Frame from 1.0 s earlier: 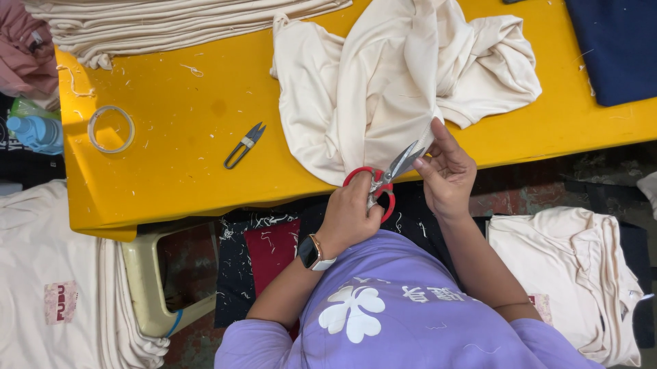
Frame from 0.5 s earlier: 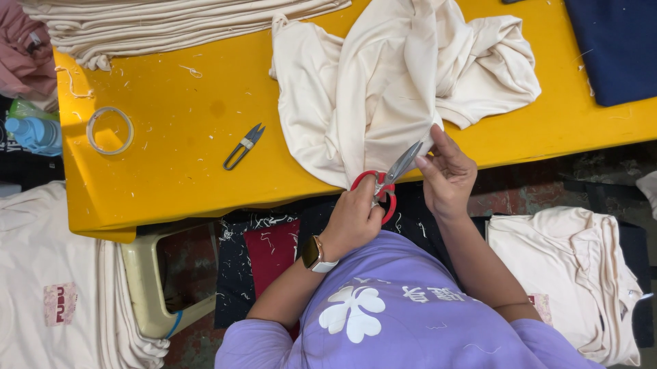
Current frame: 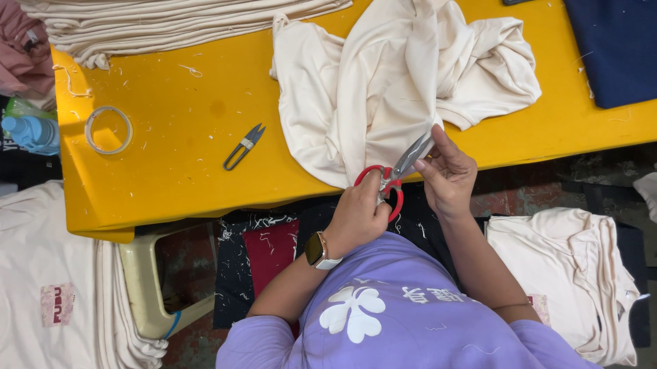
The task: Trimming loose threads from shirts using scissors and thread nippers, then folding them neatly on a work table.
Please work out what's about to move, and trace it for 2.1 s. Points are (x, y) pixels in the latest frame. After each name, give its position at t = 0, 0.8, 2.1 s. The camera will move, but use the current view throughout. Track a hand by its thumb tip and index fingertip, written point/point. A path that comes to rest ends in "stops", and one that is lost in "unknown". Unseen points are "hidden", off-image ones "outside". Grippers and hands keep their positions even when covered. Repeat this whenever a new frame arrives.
left hand: (379, 205)/(383, 187) (386, 205)/(389, 187) (392, 206)/(395, 185)

